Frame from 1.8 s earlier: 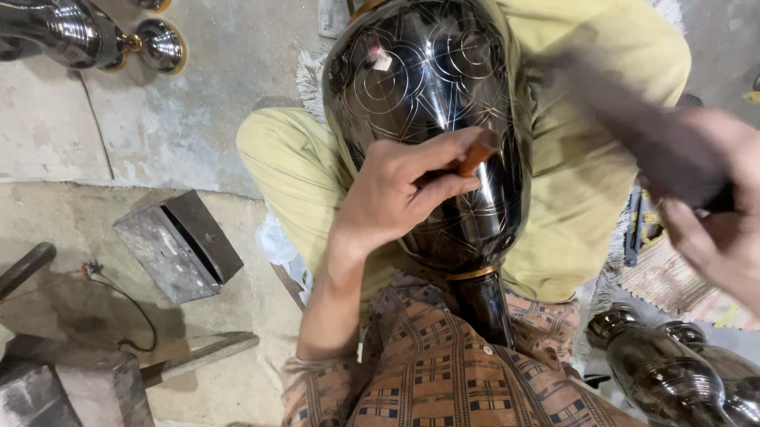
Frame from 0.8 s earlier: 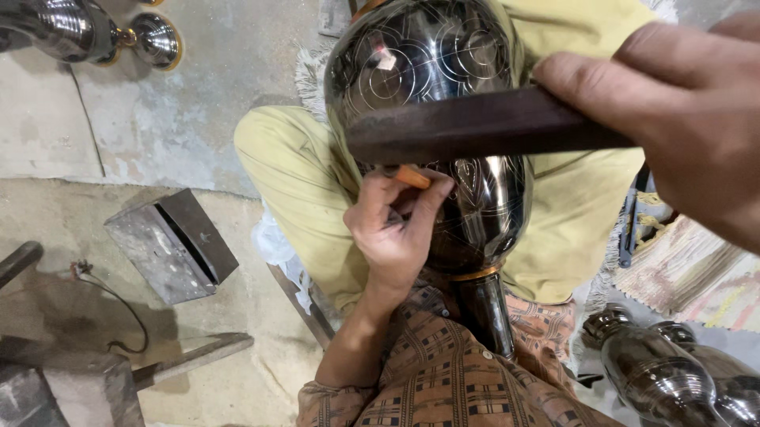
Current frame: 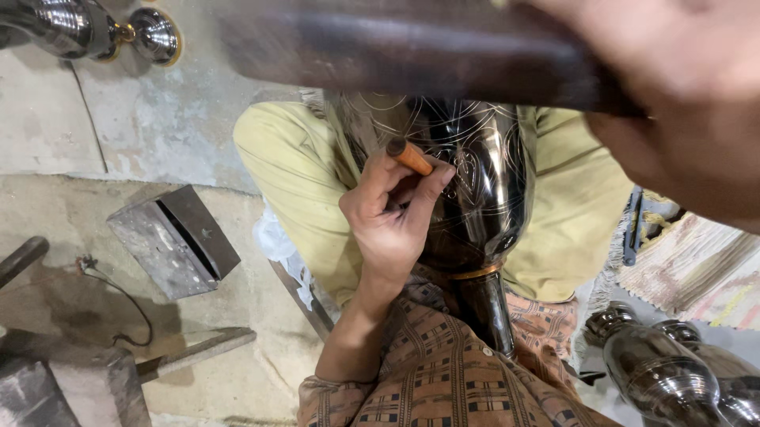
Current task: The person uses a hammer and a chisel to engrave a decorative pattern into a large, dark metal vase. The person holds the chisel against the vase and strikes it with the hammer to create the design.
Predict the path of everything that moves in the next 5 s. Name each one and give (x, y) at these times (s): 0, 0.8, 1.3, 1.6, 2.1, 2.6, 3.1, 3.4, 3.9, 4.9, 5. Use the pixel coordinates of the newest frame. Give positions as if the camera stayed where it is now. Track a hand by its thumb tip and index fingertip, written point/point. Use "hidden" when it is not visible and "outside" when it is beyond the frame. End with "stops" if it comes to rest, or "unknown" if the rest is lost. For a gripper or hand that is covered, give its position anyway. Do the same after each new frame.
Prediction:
orange-handled chisel: (413, 159) (417, 169) (424, 174) (426, 176) (508, 164) (484, 157) (442, 163) (442, 164) (489, 152) (337, 62) (345, 43)
dark wooden hammer stick: (433, 53) (510, 83) (491, 119) (479, 121) (575, 118) (600, 101) (559, 75) (555, 67) (596, 81) (531, 97) (522, 104)
large dark engraved metal vase: (435, 130) (435, 130) (435, 130) (435, 130) (435, 130) (435, 130) (435, 130) (435, 130) (435, 130) (419, 106) (420, 102)
left hand: (445, 169)/(425, 160) (451, 177)/(428, 155) (453, 173)/(432, 172) (457, 178)/(434, 171) (499, 190)/(512, 162) (484, 181)/(479, 166) (471, 173)/(456, 152) (470, 176)/(452, 164) (493, 178)/(493, 151) (363, 67)/(347, 48) (369, 46)/(352, 27)
right hand: (588, 75)/(528, 8) (611, 66)/(562, 37) (569, 92)/(527, 48) (604, 106)/(538, 52) (621, 156)/(633, 93) (661, 147)/(635, 96) (674, 117)/(622, 49) (650, 130)/(628, 54) (658, 158)/(648, 92) (477, 162)/(502, 143) (470, 170)/(491, 155)

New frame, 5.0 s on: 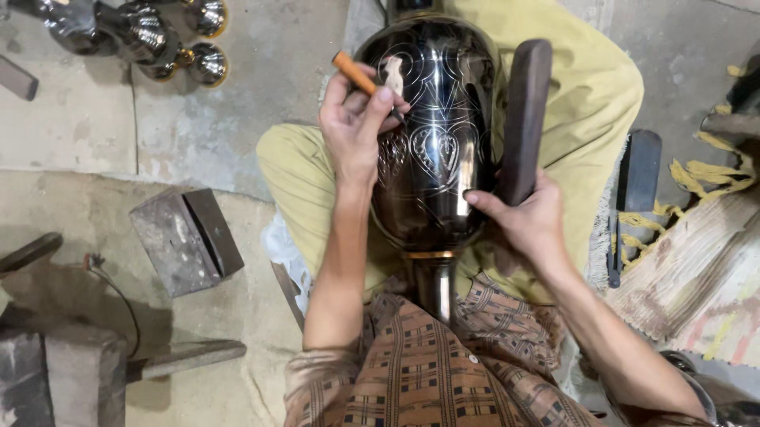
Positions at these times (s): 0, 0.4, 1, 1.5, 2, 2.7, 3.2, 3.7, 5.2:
orange-handled chisel: (365, 83) (379, 119) (481, 127) (496, 133) (509, 153) (433, 131) (404, 150) (431, 141) (513, 143)
dark wooden hammer stick: (521, 140) (512, 186) (578, 166) (587, 161) (621, 149) (550, 50) (510, 56) (503, 43) (571, 189)
large dark engraved metal vase: (429, 135) (427, 159) (438, 158) stops
left hand: (385, 87)/(371, 70) (400, 129)/(389, 110) (481, 163)/(489, 102) (489, 170)/(507, 117) (499, 184)/(529, 138) (449, 154)/(435, 114) (436, 156)/(414, 144) (453, 149)/(444, 139) (495, 180)/(531, 129)
right hand: (473, 197)/(492, 185) (482, 230)/(495, 207) (570, 217)/(596, 194) (608, 207)/(622, 159) (630, 189)/(657, 154) (614, 100)/(583, 46) (605, 71)/(552, 34) (573, 76)/(547, 21) (594, 229)/(599, 188)

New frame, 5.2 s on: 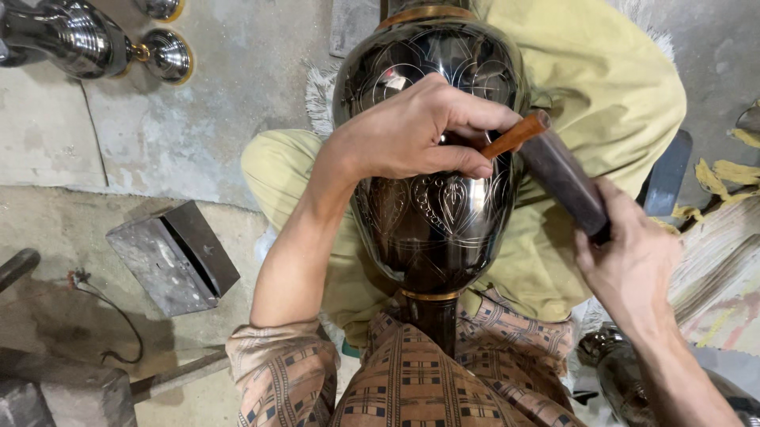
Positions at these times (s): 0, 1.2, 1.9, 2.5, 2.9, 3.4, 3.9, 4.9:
orange-handled chisel: (512, 138) (395, 147) (423, 134) (448, 127) (456, 135) (445, 131) (415, 117) (440, 120)
dark wooden hammer stick: (566, 184) (561, 140) (533, 71) (686, 42) (620, 87) (692, 37) (601, 74) (619, 57)
left hand: (492, 178)/(532, 122) (428, 160)/(394, 133) (443, 152)/(423, 105) (459, 162)/(456, 120) (463, 165)/(465, 129) (454, 165)/(452, 137) (439, 147)/(429, 111) (448, 151)/(439, 102)
right hand: (589, 226)/(596, 183) (614, 181)/(608, 128) (637, 76)/(587, 21) (654, 125)/(647, 82) (647, 141)/(650, 111) (665, 132)/(671, 111) (664, 127)/(636, 58) (655, 101)/(636, 56)

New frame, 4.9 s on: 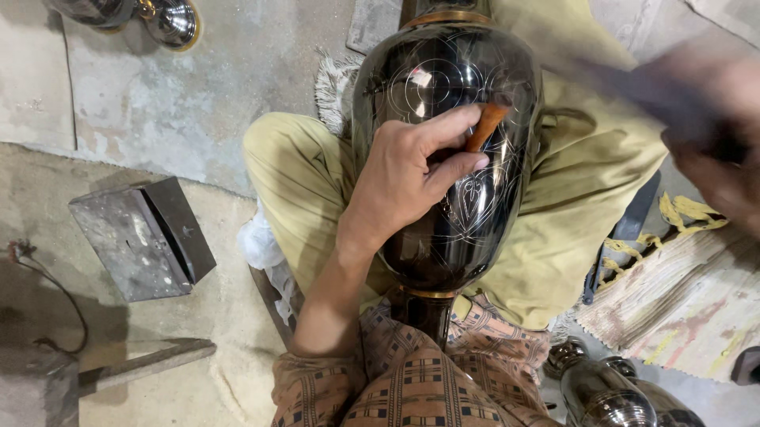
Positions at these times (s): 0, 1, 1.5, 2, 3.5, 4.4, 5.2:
orange-handled chisel: (484, 128) (429, 150) (418, 174) (400, 152) (460, 141) (420, 163) (416, 173)
dark wooden hammer stick: (641, 95) (564, 83) (511, 125) (557, 66) (574, 101) (510, 64) (503, 75)
left hand: (489, 159)/(486, 110) (456, 160)/(440, 148) (450, 171)/(429, 164) (432, 161)/(410, 141) (472, 166)/(465, 113) (451, 173)/(432, 162) (454, 171)/(430, 165)
right hand: (667, 139)/(657, 96) (648, 95)/(593, 53) (618, 107)/(571, 55) (655, 85)/(628, 30) (673, 115)/(640, 69) (608, 110)/(581, 71) (624, 97)/(571, 29)

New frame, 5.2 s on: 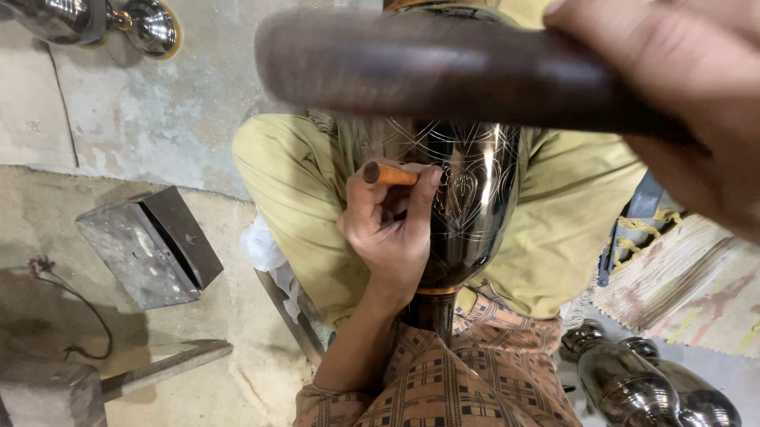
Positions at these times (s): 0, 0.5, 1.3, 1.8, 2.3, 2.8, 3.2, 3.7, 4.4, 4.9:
orange-handled chisel: (393, 176) (435, 141) (498, 156) (517, 177) (512, 164) (512, 169) (430, 127) (426, 127) (449, 126) (438, 134)
dark wooden hammer stick: (463, 71) (555, 88) (627, 154) (700, 191) (576, 197) (678, 241) (715, 180) (608, 82) (576, 69) (568, 82)
left hand: (432, 171)/(407, 166) (454, 157)/(445, 136) (490, 188)/(504, 151) (488, 209)/(524, 174) (487, 199)/(522, 158) (490, 204)/(520, 168) (451, 155)/(447, 107) (447, 153)/(430, 99) (460, 159)/(455, 104) (452, 162)/(440, 107)
right hand: (594, 85)/(527, 17) (654, 91)/(612, 48) (658, 216)/(680, 164) (612, 237)/(671, 206) (588, 243)/(604, 198) (630, 221)/(675, 200) (649, 208)/(656, 187) (639, 150)/(633, 81) (649, 115)/(635, 47) (645, 119)/(625, 45)

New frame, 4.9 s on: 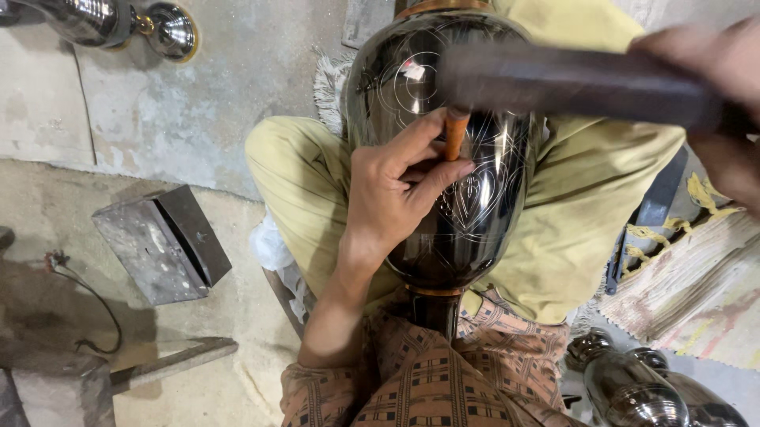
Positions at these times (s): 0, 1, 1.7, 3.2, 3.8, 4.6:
orange-handled chisel: (455, 135) (432, 154) (409, 180) (490, 150) (526, 188) (521, 167)
dark wooden hammer stick: (588, 85) (546, 49) (472, 114) (738, 138) (636, 203) (700, 187)
left hand: (468, 163)/(458, 109) (457, 173)/(435, 131) (444, 181)/(420, 179) (490, 186)/(501, 133) (500, 217)/(537, 184) (502, 204)/(534, 166)
right hand: (667, 124)/(648, 49) (644, 89)/(598, 27) (586, 107)/(554, 62) (673, 186)/(682, 168) (636, 235)/(678, 208) (619, 227)/(673, 200)

